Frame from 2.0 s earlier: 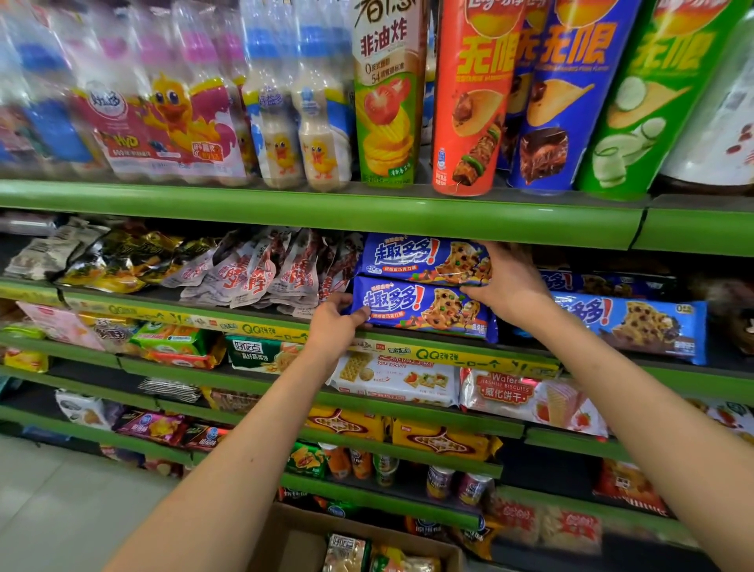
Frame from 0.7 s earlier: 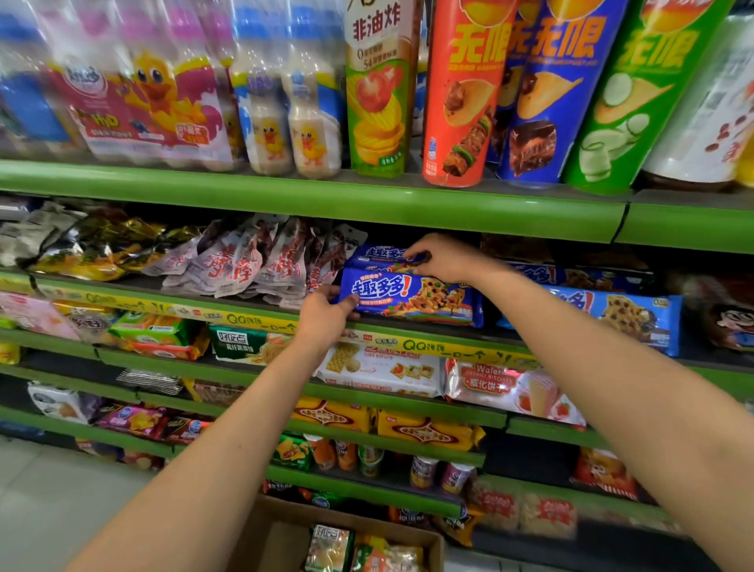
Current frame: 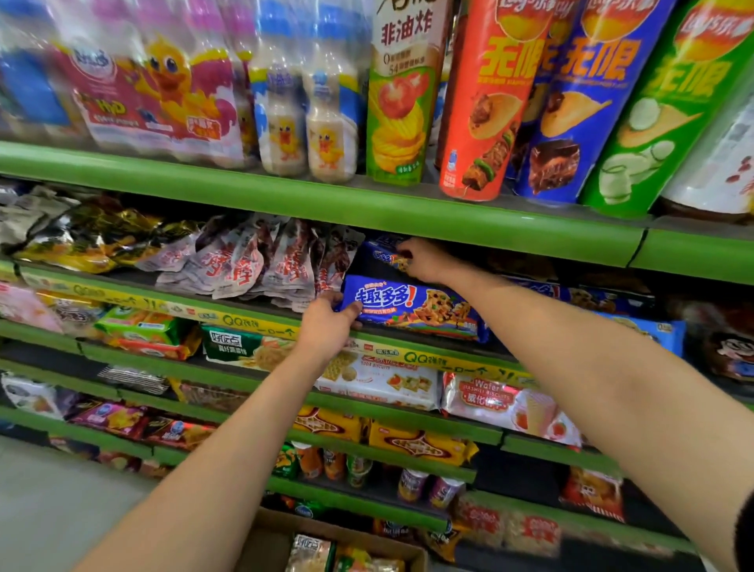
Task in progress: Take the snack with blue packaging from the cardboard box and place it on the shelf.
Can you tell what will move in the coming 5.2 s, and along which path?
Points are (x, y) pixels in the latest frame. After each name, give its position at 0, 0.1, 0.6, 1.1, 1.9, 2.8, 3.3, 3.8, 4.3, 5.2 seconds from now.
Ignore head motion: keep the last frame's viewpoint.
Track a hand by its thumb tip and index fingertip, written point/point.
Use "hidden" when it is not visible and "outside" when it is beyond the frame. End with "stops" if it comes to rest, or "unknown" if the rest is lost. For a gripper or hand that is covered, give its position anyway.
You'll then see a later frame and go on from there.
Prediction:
dark blue cookie pack: (386, 254) (393, 253) (388, 249) (387, 248) (416, 252) hidden hidden hidden hidden hidden
dark blue cookie pack: (413, 307) (415, 306) (413, 309) (416, 310) (383, 294) (389, 259) (392, 260) (414, 261) stops
dark blue cookie pack: (577, 296) (577, 296) (577, 296) (577, 296) (577, 296) (577, 296) (577, 296) (577, 296) (587, 295) (409, 294)
light blue cookie pack: (642, 331) (642, 331) (642, 331) (642, 331) (642, 331) (642, 331) (642, 331) (590, 326) (593, 341) (610, 349)
left hand: (357, 302)/(347, 296) (357, 302)/(348, 297) (357, 305)/(349, 298) (360, 303)/(351, 297) (334, 314)/(331, 304) (338, 318)/(328, 316) (360, 309)/(360, 297) (492, 296)/(484, 302) (535, 302)/(519, 285) (356, 290)/(354, 277)
right hand: (408, 267)/(403, 254) (411, 268)/(415, 246) (418, 258)/(410, 247) (398, 270)/(397, 249) (407, 313)/(389, 277) (412, 274)/(411, 252) (427, 280)/(419, 257) (606, 317)/(610, 312) (609, 339)/(630, 318) (450, 332)/(483, 269)

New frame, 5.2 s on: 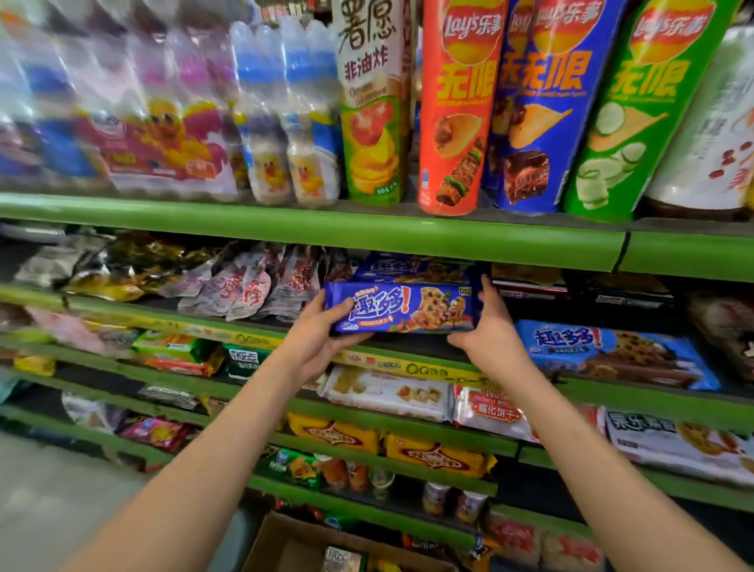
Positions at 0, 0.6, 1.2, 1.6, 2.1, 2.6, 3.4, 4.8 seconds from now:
dark blue cookie pack: (401, 308) (399, 315) (400, 316) (399, 315) (402, 311) (410, 302) (408, 295) (408, 289)
light blue cookie pack: (615, 354) (615, 354) (615, 354) (615, 354) (615, 354) (615, 354) (615, 354) (439, 327)
left hand: (353, 305)/(351, 292) (354, 345)/(351, 311) (353, 349)/(352, 310) (346, 349)/(351, 309) (353, 330)/(335, 288) (369, 304)/(386, 293) (371, 306)/(384, 292) (390, 344)/(395, 282)
right hand: (449, 342)/(480, 277) (455, 352)/(472, 289) (455, 353)/(472, 292) (455, 353)/(472, 292) (460, 338)/(481, 300) (448, 329)/(449, 302) (439, 335)/(444, 296) (481, 364)/(493, 286)

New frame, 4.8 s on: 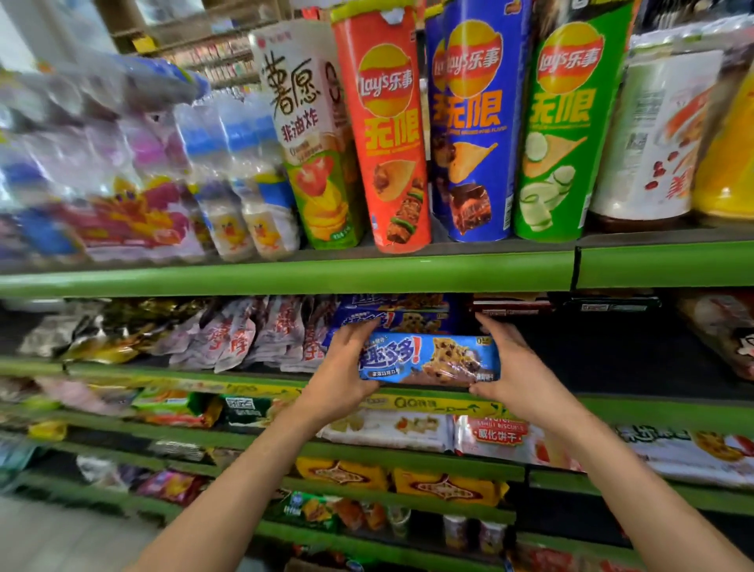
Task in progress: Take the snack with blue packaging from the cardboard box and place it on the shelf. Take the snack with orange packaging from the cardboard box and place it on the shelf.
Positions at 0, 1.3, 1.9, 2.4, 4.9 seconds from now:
light blue cookie pack: (426, 359) (399, 359) (395, 359) (391, 358) hidden
left hand: (381, 380)/(379, 317) (353, 370)/(356, 344) (354, 372)/(351, 343) (345, 380)/(346, 352) outside
right hand: (473, 392)/(476, 311) (436, 374)/(434, 352) (434, 356)/(446, 324) (447, 364)/(446, 341) outside

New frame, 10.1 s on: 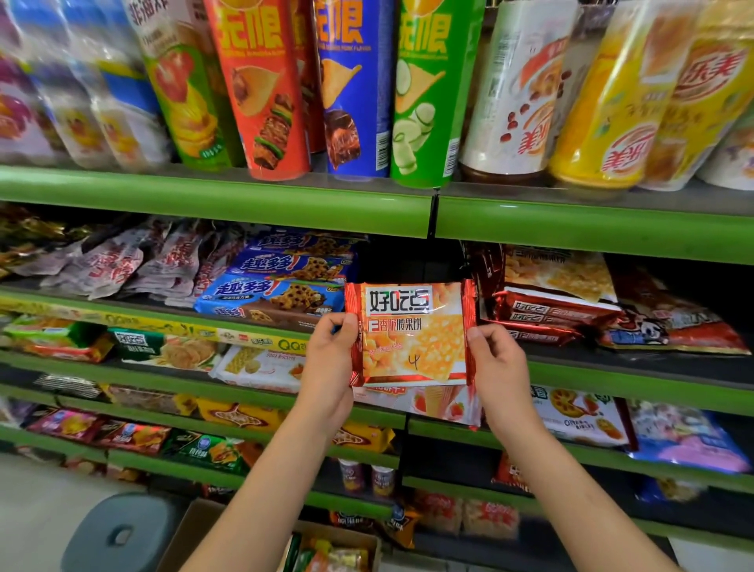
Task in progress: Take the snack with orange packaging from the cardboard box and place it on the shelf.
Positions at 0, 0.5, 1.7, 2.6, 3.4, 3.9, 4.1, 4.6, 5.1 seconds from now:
orange biscuit pack marked 4: (411, 334) (411, 335) (409, 337) (427, 342) (426, 321) (385, 322) (388, 327) (403, 302) (412, 308)
left hand: (350, 316)/(363, 324) (351, 320)/(364, 327) (351, 319)/(364, 325) (357, 311)/(353, 300) (410, 317)/(401, 297) (362, 326)/(363, 307) (365, 328)/(366, 312) (381, 282)/(365, 260) (429, 333)/(428, 300)
right hand: (472, 327)/(459, 338) (469, 330)/(461, 343) (469, 335)/(459, 345) (447, 379)/(441, 351) (437, 368)/(432, 316) (423, 376)/(405, 363) (437, 372)/(420, 361) (428, 364)/(424, 316) (558, 310)/(526, 323)

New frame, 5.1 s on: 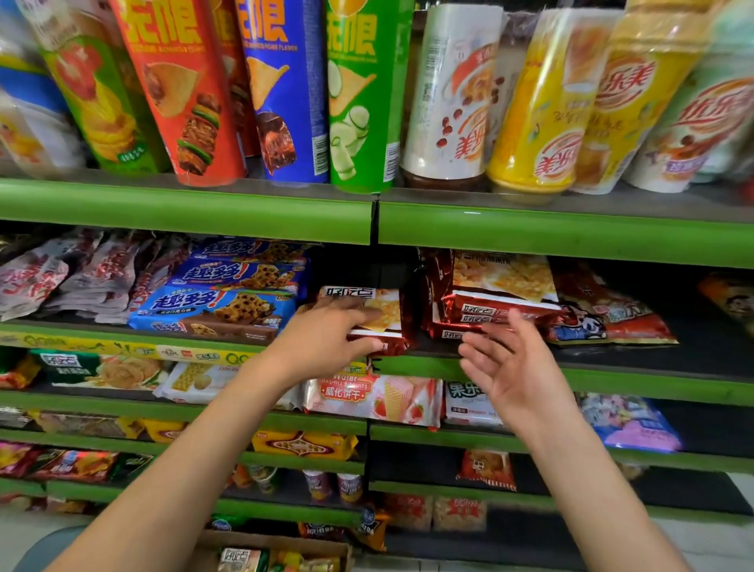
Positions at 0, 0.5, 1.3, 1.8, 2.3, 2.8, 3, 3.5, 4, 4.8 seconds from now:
orange biscuit pack marked 4: (365, 315) (362, 300) (353, 299) stops
orange biscuit pack: (501, 281) (492, 290) (441, 353) (439, 353) (440, 355) (441, 355) (440, 354) (436, 355) (444, 355) (438, 361)
left hand: (383, 340)/(382, 306) (378, 329)/(379, 301) (385, 359)/(396, 347) (385, 359)/(396, 350) (385, 358)/(395, 352) (386, 357)/(396, 354) (386, 358)/(396, 352) (392, 354)/(399, 334) (416, 376)/(439, 358) (378, 333)/(388, 323)
right hand: (505, 311)/(477, 325) (501, 316)/(501, 316) (450, 402)/(442, 376) (449, 400)/(442, 376) (452, 401)/(445, 375) (453, 400)/(445, 377) (453, 399)/(447, 376) (440, 388)/(480, 345) (432, 376)/(419, 344) (467, 400)/(445, 361)

